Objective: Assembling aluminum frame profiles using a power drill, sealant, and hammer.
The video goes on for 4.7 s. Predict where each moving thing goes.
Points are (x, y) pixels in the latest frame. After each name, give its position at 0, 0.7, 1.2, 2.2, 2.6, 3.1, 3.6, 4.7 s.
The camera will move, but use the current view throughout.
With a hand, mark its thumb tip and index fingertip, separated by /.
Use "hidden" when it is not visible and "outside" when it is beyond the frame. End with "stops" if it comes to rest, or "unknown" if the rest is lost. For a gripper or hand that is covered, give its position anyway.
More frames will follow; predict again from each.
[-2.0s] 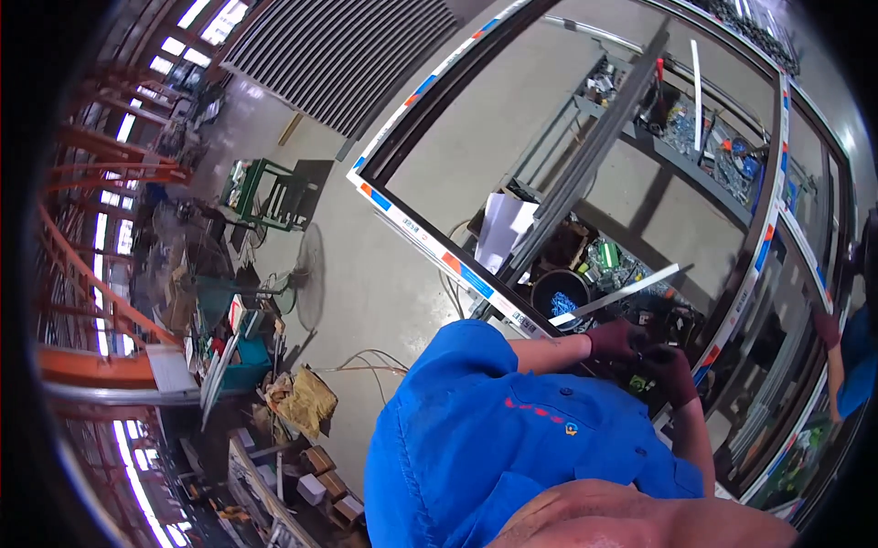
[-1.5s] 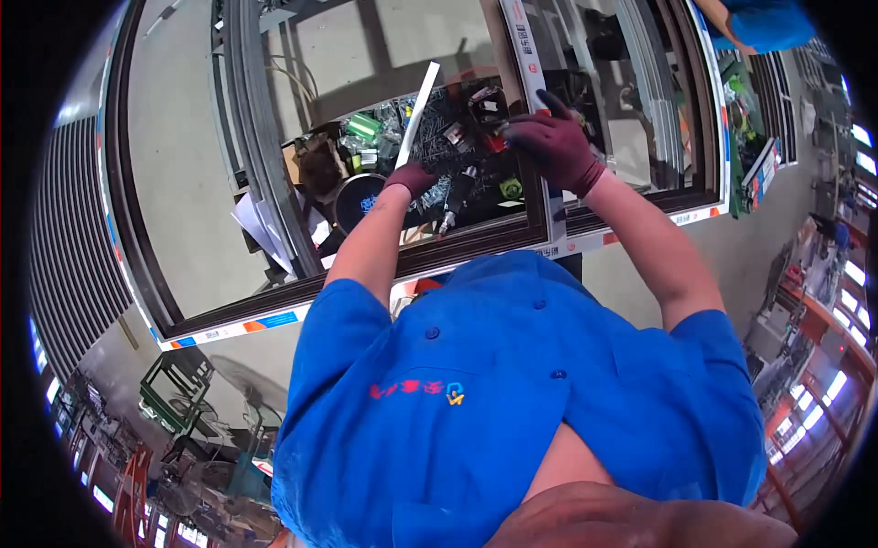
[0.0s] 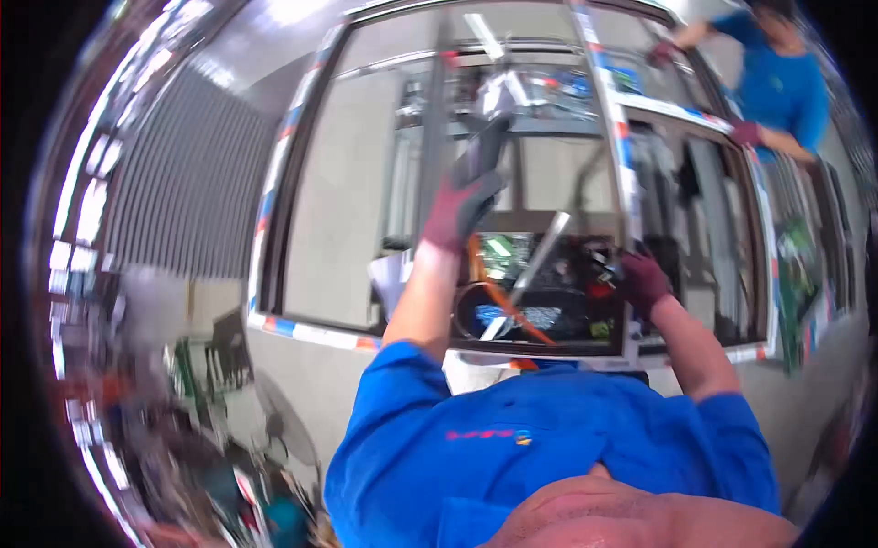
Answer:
pneumatic drill with orange hose: (490, 134) (549, 202) (574, 236) (564, 184) (531, 124) (515, 123) (535, 112) (557, 103)
left hand: (500, 176)/(497, 144) (531, 228)/(518, 195) (563, 263)/(548, 234) (554, 209)/(538, 191) (521, 143)/(502, 124) (505, 133)/(490, 124) (527, 122)/(511, 114) (552, 108)/(536, 101)
right hand: (619, 279)/(617, 264) (628, 254)/(628, 244) (651, 218)/(647, 206) (638, 175)/(633, 159) (632, 164)/(626, 154) (641, 118)/(643, 123) (631, 96)/(626, 99) (640, 92)/(625, 92)

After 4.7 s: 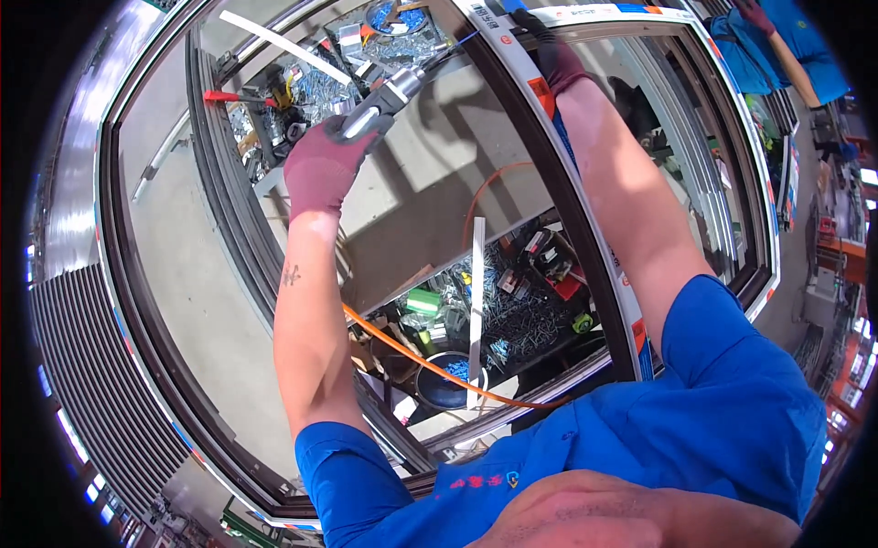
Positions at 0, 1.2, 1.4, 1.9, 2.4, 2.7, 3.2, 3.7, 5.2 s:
pneumatic drill with orange hose: (380, 104) (377, 102) (369, 92) (371, 79) (378, 74) (386, 77) (352, 91) (373, 109) (379, 105)
left hand: (377, 126)/(343, 120) (369, 133)/(338, 120) (364, 120)/(333, 97) (353, 97)/(335, 85) (371, 83)/(345, 79) (366, 91)/(352, 97) (335, 123)/(323, 121) (353, 148)/(332, 133) (367, 119)/(344, 110)
right hand: (519, 8)/(488, 15) (507, 15)/(494, 17) (518, 18)/(502, 20) (506, 14)/(489, 28) (530, 18)/(508, 29) (552, 20)/(527, 27) (494, 1)/outside (461, 17)/(453, 13) (490, 107)/(483, 65)

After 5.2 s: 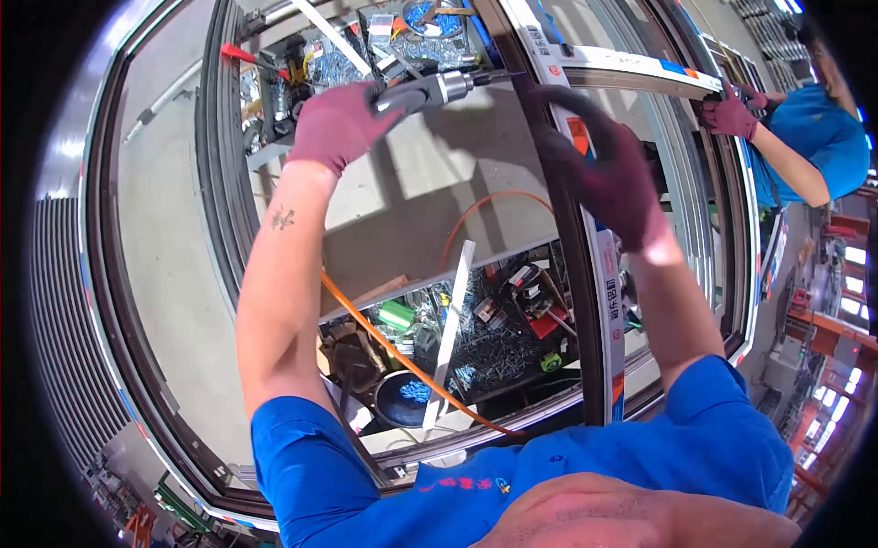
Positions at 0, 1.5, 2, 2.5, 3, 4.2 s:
pneumatic drill with orange hose: (418, 95) (122, 136) (438, 298) (498, 365) (479, 373) (479, 373)
left hand: (406, 105)/(383, 88) (143, 139)/(156, 119) (443, 328)/(431, 319) (494, 396)/(471, 377) (543, 448)/(519, 435) (545, 453)/(532, 450)
right hand: (546, 133)/(549, 87) (565, 172)/(572, 151) (573, 141)/(568, 134) (545, 159)/(562, 130) (560, 99)/(536, 105) outside

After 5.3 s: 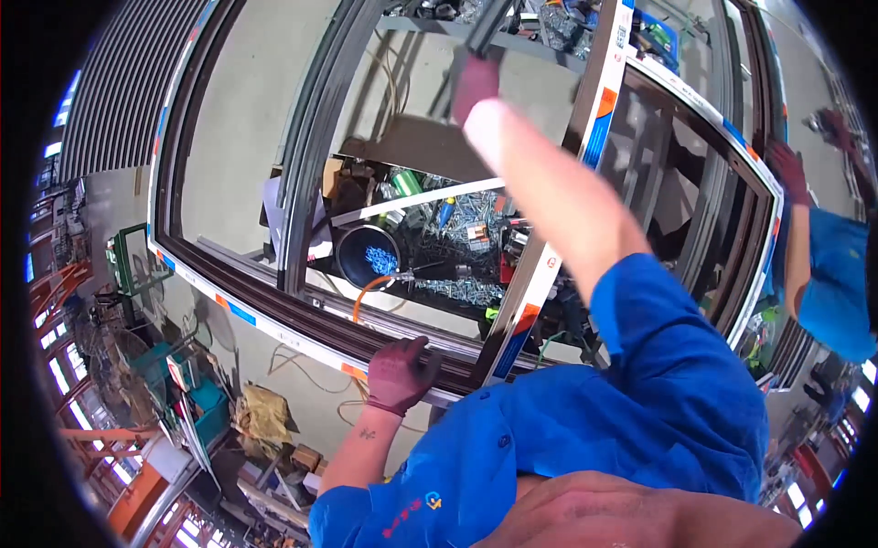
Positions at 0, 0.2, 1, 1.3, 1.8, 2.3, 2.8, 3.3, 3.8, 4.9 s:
aluminum window frame: (508, 123) (508, 123) (508, 123) (508, 123) (497, 140) (520, 105) (532, 89) (561, 95) (617, 88) (764, 215)
gray metal bar: (487, 27) (525, 60) (544, 109) (541, 132) (541, 132) (541, 132) (541, 132) (541, 132) hidden hidden
left hand: (435, 356)/(424, 342) (437, 355)/(428, 340) (442, 358)/(428, 342) (435, 353)/(420, 337) (448, 393)/(448, 373) (348, 331)/(351, 308) (341, 317)/(343, 298) (341, 318)/(343, 292) (389, 313)/(373, 291) (637, 400)/(617, 380)
right hand: (461, 46)/(459, 49) (482, 126)/(485, 127) (486, 185)/(488, 181) (458, 253)/(458, 230) (531, 380)/(540, 363) (525, 380)/(531, 375) (519, 390)/(527, 385) (522, 391)/(540, 381) (560, 463)/(571, 460) (535, 474)/(530, 469)

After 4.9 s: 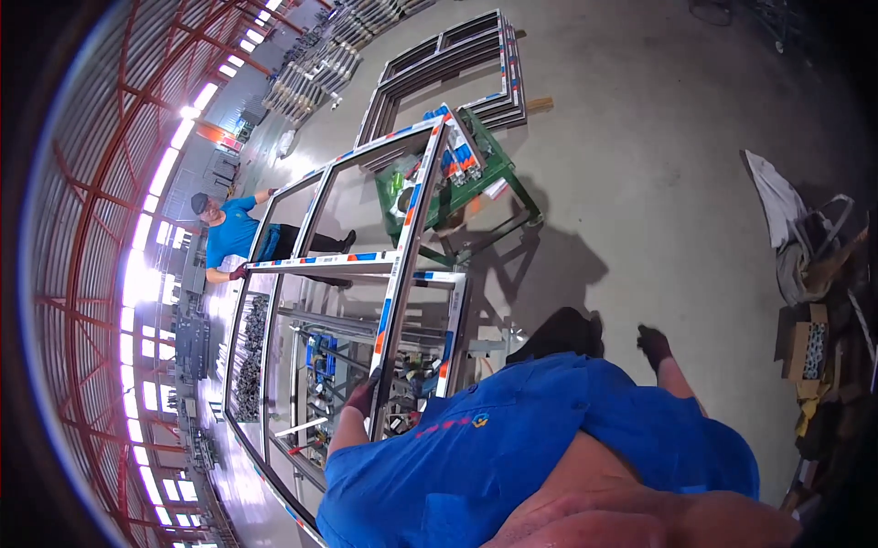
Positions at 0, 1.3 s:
aluminum window frame: (329, 281) (407, 70)
left hand: (376, 375)/(384, 386) (478, 110)/(477, 122)
right hand: (640, 326)/(639, 333) (656, 35)/(659, 36)

